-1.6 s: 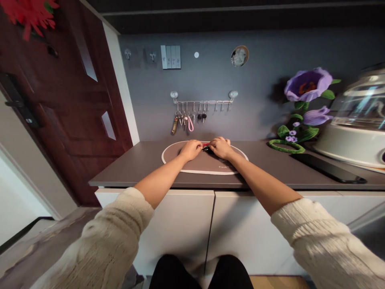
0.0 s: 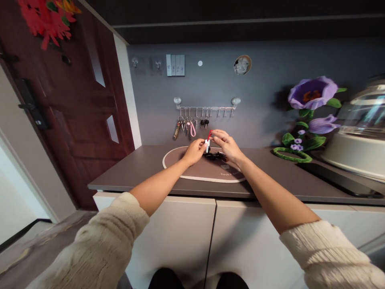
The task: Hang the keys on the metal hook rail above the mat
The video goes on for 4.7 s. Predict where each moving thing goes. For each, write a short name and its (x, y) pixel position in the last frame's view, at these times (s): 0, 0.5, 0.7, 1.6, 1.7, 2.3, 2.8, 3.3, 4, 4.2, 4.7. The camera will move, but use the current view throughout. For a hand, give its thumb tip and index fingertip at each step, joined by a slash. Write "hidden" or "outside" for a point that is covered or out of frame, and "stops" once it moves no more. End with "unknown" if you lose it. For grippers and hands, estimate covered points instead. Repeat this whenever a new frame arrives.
keys with red strap: (208, 141) (205, 140) (204, 141) (204, 142) (203, 142) (208, 142) (209, 140) (213, 133) (214, 124) stops
left hand: (206, 145)/(208, 143) (205, 145)/(205, 141) (205, 144)/(205, 142) (204, 142)/(203, 139) (203, 141)/(202, 138) (209, 146)/(208, 143) (212, 147)/(210, 145) (206, 144)/(206, 145) (200, 145)/(200, 150) stops
right hand: (215, 136)/(209, 132) (213, 137)/(208, 136) (212, 138)/(208, 136) (210, 143)/(210, 143) (210, 143)/(212, 147) (215, 132)/(216, 133) (211, 135)/(211, 131) (212, 127)/(217, 124) (213, 117)/(213, 115) (213, 117)/(213, 115) (213, 120)/(213, 118)

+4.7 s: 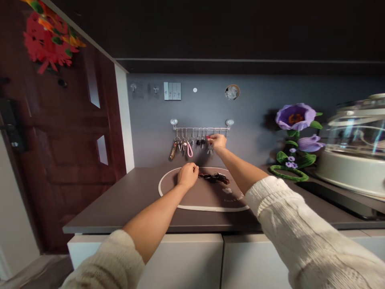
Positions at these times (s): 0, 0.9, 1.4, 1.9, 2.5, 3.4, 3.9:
left hand: (197, 167)/(197, 171) (198, 168)/(198, 171) (202, 172)/(203, 173) (203, 174)/(204, 175) (203, 173)/(204, 174) (211, 174)/(209, 173) (203, 167)/(206, 170)
right hand: (208, 140)/(208, 138) (206, 148)/(207, 142) (212, 164)/(212, 162) (215, 172)/(214, 173) (215, 170)/(214, 170) (211, 164)/(213, 166) (211, 163)/(213, 164)

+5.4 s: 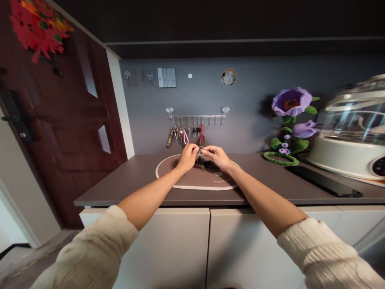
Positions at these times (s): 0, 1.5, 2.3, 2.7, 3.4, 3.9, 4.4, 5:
black-headed key on ring: (200, 156) (211, 132) stops
key bunch with dark brown strap: (210, 165) (210, 165) (210, 165) (210, 165) (210, 165) (203, 167) (202, 165) (199, 161)
left hand: (197, 148)/(198, 150) (195, 153)/(197, 158) (194, 153)/(196, 157) (194, 152)/(195, 156) (195, 156)/(196, 158) (196, 158)/(197, 160) (196, 158)/(197, 160) (198, 154)/(200, 155)
right hand: (202, 151)/(201, 151) (213, 125)/(213, 126) (210, 129)/(211, 131) (212, 134)/(213, 133) (204, 158)/(204, 159) (203, 161)/(202, 162) (206, 156)/(204, 158) (206, 150)/(206, 152)

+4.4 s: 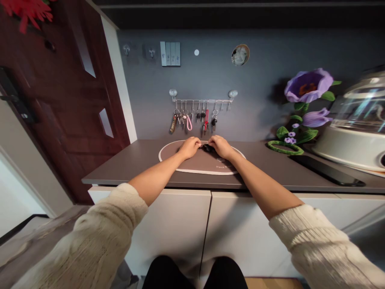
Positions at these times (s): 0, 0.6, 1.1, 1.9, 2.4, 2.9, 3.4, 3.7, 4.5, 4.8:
key bunch with dark brown strap: (208, 149) (206, 145) (205, 145) (207, 140) (220, 132) (228, 123) (224, 121) (224, 122) (224, 125) (220, 124)
left hand: (200, 144)/(201, 146) (202, 140)/(204, 141) (203, 138)/(204, 141) (202, 135)/(203, 138) (203, 141)/(203, 144) (203, 141)/(203, 146) (202, 141)/(202, 145) (202, 141)/(202, 145) (201, 140)/(201, 143) (200, 139)/(200, 142)
right hand: (210, 143)/(208, 144) (211, 137)/(211, 139) (208, 137)/(208, 137) (211, 134)/(211, 135) (222, 124)/(222, 127) (229, 112)/(231, 115) (226, 113)/(227, 112) (225, 113)/(225, 111) (224, 115)/(225, 117) (230, 118)/(228, 117)

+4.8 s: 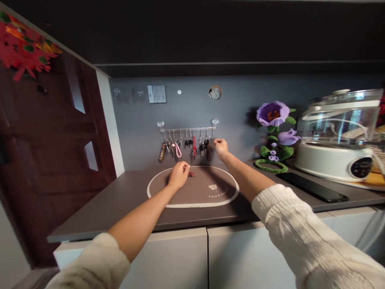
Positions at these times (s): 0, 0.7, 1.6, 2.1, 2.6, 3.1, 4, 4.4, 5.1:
small key with dark red tag: (191, 174) (190, 173) (188, 174) (186, 172) (186, 170) (189, 169) (215, 141) (214, 139) (215, 144)
right hand: (214, 142)/(213, 141) (192, 173)/(192, 173) (190, 173)/(191, 174) (188, 171)/(188, 168) (188, 166)/(190, 165) (191, 164)/(193, 165) (216, 140)/(216, 139) (214, 138)/(214, 137) (214, 142)/(214, 142)

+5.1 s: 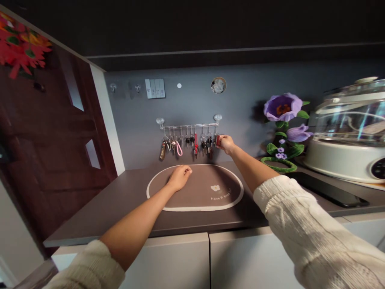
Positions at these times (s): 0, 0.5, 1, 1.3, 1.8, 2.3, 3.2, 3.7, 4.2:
key bunch with dark brown strap: (209, 146) (209, 146) (209, 146) (209, 146) (209, 146) (210, 141) (213, 130) (208, 149) (207, 177)
small key with dark red tag: (218, 141) (217, 140) (217, 140) (217, 140) (217, 140) (216, 138) (216, 127) hidden hidden
keys with pink loop: (178, 148) (178, 148) (178, 148) (178, 148) (178, 148) (180, 147) (180, 140) (177, 157) (178, 186)
keys with tan fob: (163, 149) (163, 149) (163, 149) (163, 149) (163, 149) (168, 145) (166, 135) (169, 146) (182, 177)
left hand: (191, 171)/(192, 174) (189, 172)/(188, 158) (181, 187)/(158, 151) (181, 205)/(159, 166) (172, 167)/(161, 152) (179, 143)/(168, 141) (178, 132)/(168, 132) (184, 151)/(177, 143) (188, 184)/(189, 171)
right hand: (217, 139)/(217, 139) (215, 148)/(218, 143) (203, 180)/(215, 147) (208, 195)/(223, 159) (212, 156)/(220, 143) (204, 141)/(218, 134) (206, 128)/(219, 122) (197, 148)/(201, 137) (191, 148)/(198, 141)

